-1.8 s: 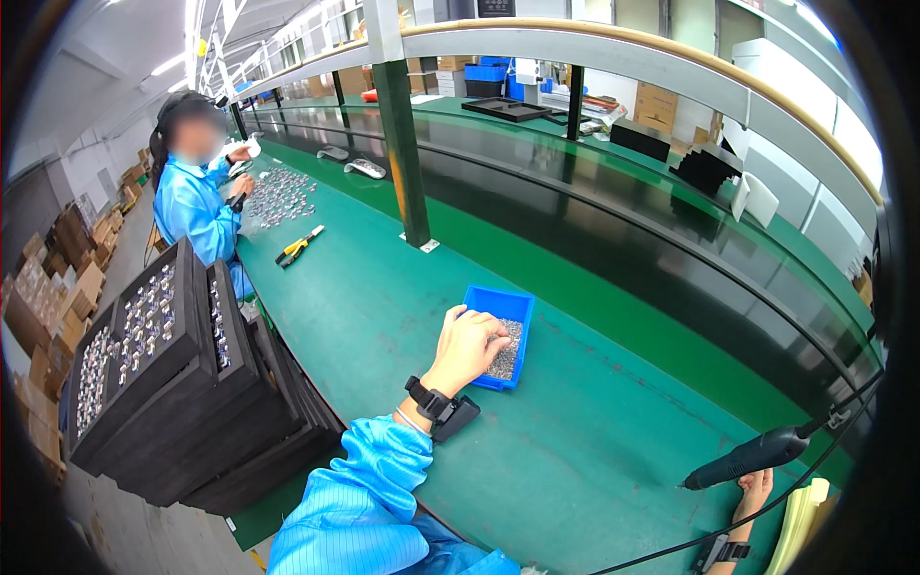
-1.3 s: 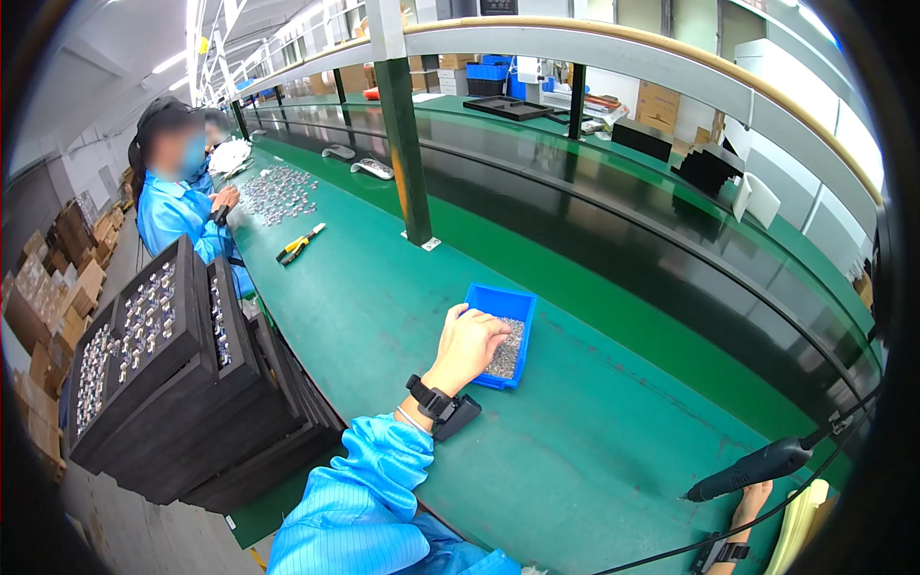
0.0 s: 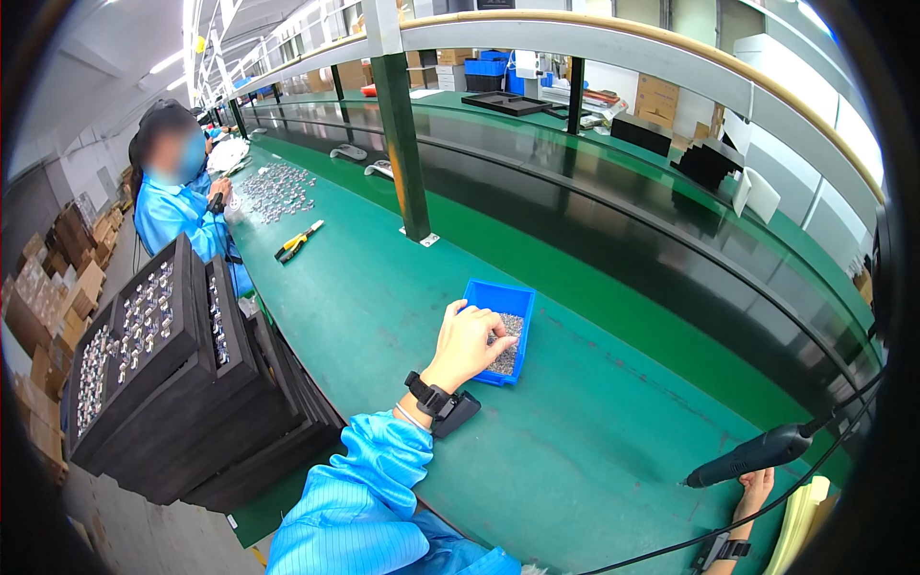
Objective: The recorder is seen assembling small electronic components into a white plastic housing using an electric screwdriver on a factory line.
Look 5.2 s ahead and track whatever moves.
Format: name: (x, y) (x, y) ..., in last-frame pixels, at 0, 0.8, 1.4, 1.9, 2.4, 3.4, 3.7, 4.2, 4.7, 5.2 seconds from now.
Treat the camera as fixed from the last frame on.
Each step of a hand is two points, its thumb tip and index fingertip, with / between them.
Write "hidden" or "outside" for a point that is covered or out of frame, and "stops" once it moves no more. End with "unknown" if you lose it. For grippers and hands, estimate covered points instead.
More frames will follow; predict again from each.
black electric screwdriver: (752, 454) (752, 454) (752, 454) (752, 454) (752, 454) (759, 467) (760, 478) (763, 468) (760, 467) (777, 474)
white plastic housing with circuit board: (381, 170) (381, 170) (381, 170) (381, 170) (381, 170) (381, 170) (381, 170) (488, 208) (506, 215) (615, 445)
left hand: (511, 340)/(496, 339) (509, 339)/(502, 336) (507, 340)/(500, 335) (505, 338)/(500, 334) outside/(269, 560) (268, 455)/(230, 407) (465, 210)/(460, 204) (463, 225)/(461, 223) (481, 215)/(478, 217) (560, 482)/(561, 470)
right hand: (761, 462)/(760, 457) (760, 466)/(764, 457) (759, 464)/(757, 460) (756, 468)/(760, 460) (762, 458)/(754, 458) (715, 483)/(739, 426) (714, 489)/(737, 450) (725, 502)/(746, 462) (716, 513)/(750, 464) (753, 487)/(764, 456)

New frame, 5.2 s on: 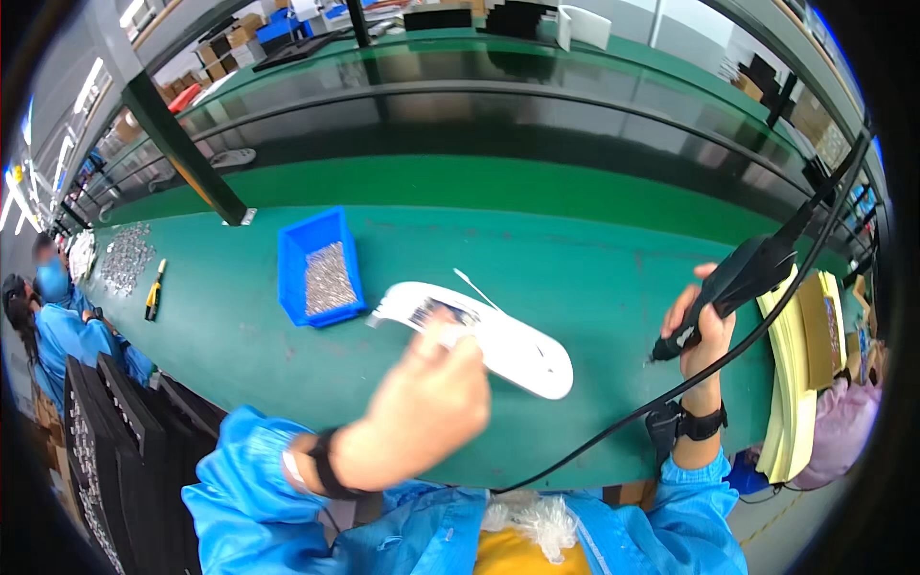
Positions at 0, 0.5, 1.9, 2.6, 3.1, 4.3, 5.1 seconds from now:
black electric screwdriver: (729, 292) (752, 356) (648, 365) (642, 366) (629, 416) (582, 401) (575, 410)
white plastic housing with circuit board: (479, 335) (549, 418) (539, 423) stops
left hand: (460, 394)/(454, 381) (538, 469)/(544, 456) (520, 455)/(515, 459) (522, 453)/(518, 456) (531, 454)/(530, 444) (515, 446)/(513, 392) (519, 443)/(515, 392)
right hand: (705, 307)/(701, 268) (800, 395)/(755, 294) (674, 412)/(626, 333) (670, 419)/(629, 318) (653, 447)/(646, 392) (620, 461)/(581, 356) (577, 491)/(558, 384)

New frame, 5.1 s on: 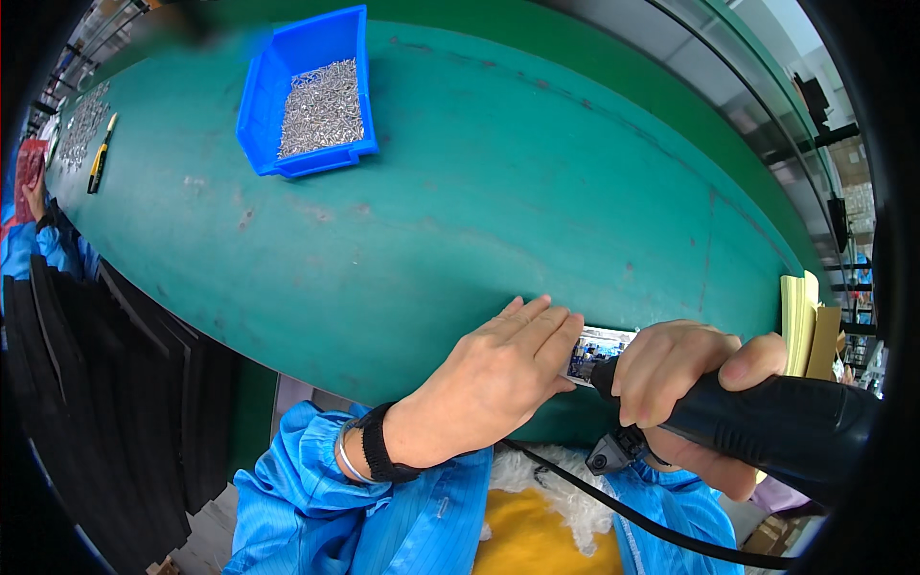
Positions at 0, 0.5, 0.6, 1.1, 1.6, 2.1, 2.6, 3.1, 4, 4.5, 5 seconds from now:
black electric screwdriver: (747, 414) (763, 405) (792, 392) (822, 364) (821, 341) (826, 370) (831, 368) (817, 368) (794, 305) (741, 232) (719, 191)
white plastic housing with circuit board: (589, 355) (585, 352) (597, 353) (692, 71) (738, 134) stops
white plastic housing with circuit board: outside outside outside outside outside (533, 306) (509, 315) stops
left hand: (566, 387)/(581, 319) (562, 383)/(582, 314) (564, 366)/(587, 301) (627, 59)/(616, 28) outside (519, 331)/(554, 280) (317, 125)/(307, 113) (437, 226)/(436, 214) (282, 107)/(280, 84) (279, 85)/(264, 96) (275, 94)/(267, 92)
right hand: (710, 521)/(740, 369) (755, 493)/(760, 329) (808, 470)/(816, 311) (824, 412)/(811, 322) (816, 376)/(792, 296) (799, 386)/(809, 309) (827, 392)/(831, 289) (829, 441)/(827, 290) (824, 418)/(774, 200) (806, 347)/(703, 133) (785, 322)/(659, 111)

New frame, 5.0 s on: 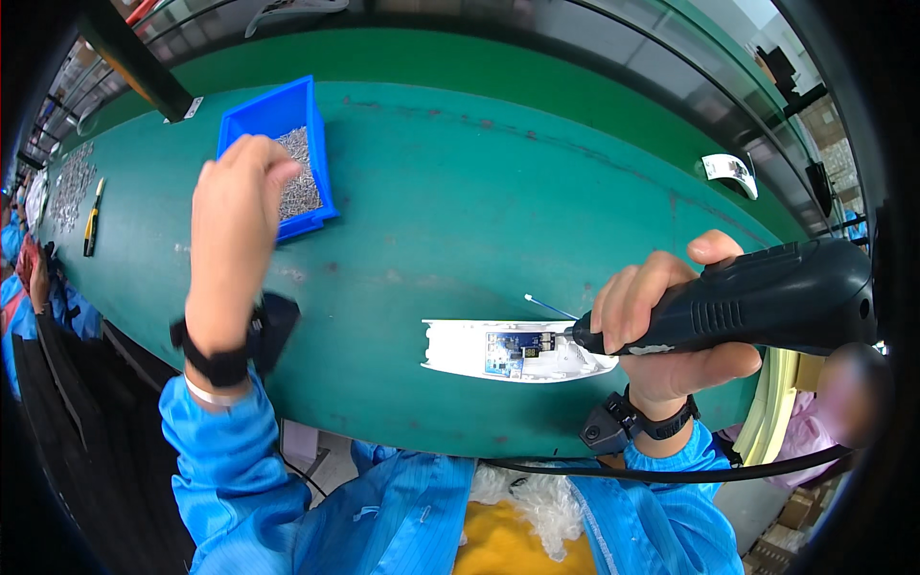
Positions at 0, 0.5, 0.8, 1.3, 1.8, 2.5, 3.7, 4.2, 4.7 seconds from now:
black electric screwdriver: (730, 305) (706, 292) (686, 287) (673, 277) (705, 347) (616, 301) (522, 265) (509, 262) (776, 258)
white plastic housing with circuit board: (517, 351) (515, 353) (515, 353) (508, 345) (510, 337) (503, 323) (492, 312) (465, 303) (490, 271)
left hand: (300, 184)/(290, 182) (496, 406)/(471, 418) (494, 400)/(465, 415) (484, 392)/(455, 407) (511, 398)/(492, 380) (474, 359)/(454, 265) (450, 340)/(444, 272) (436, 334)/(434, 271) (452, 297)/(447, 232)
right hand: (764, 392)/(689, 227) (750, 374)/(673, 215) (727, 369)/(654, 237) (708, 361)/(638, 222) (793, 411)/(755, 242) (707, 428)/(633, 206) (550, 415)/(492, 215) (508, 421)/(457, 214) (844, 326)/(778, 150)

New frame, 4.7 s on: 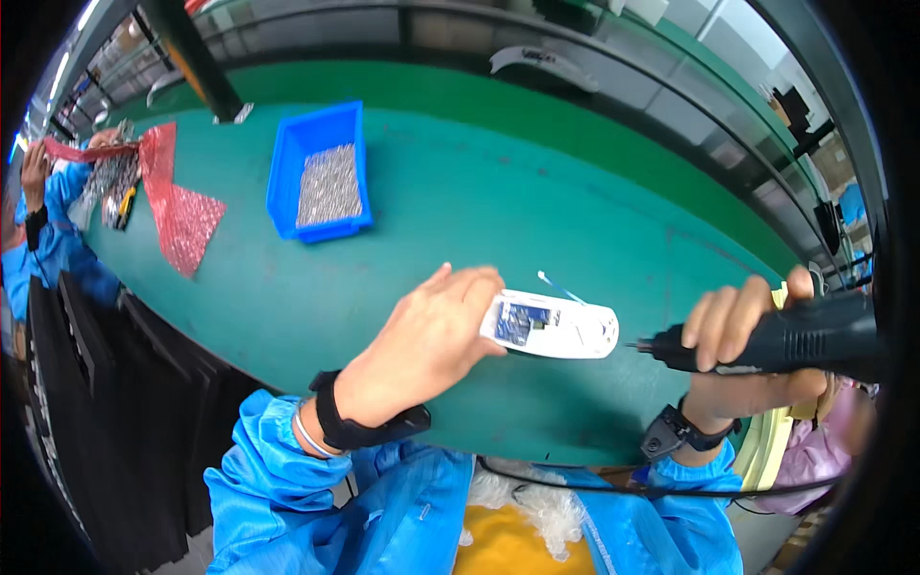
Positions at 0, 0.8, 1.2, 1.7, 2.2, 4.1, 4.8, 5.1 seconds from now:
black electric screwdriver: (769, 341) (776, 340) (781, 341) (775, 332) (769, 338) (691, 334) (649, 278) (633, 270)
white plastic housing with circuit board: (535, 323) (660, 159) stops
white plastic housing with circuit board: (543, 63) (566, 80) (598, 56) (529, 357) (516, 357) (516, 357) (516, 357) (499, 362)
left hand: (495, 340)/(498, 283) (543, 74)/(533, 52) (568, 63)/(567, 44) (486, 373)/(512, 326) (330, 197)/(327, 188) (306, 174)/(308, 162) (442, 352)/(442, 347) (466, 374)/(449, 372)
right hand: (818, 397)/(787, 252) (768, 363)/(747, 307) (778, 361)/(755, 304) (775, 355)/(760, 284) (783, 366)/(776, 276) (740, 413)/(698, 255) (696, 338)/(642, 218) (678, 325)/(625, 209)

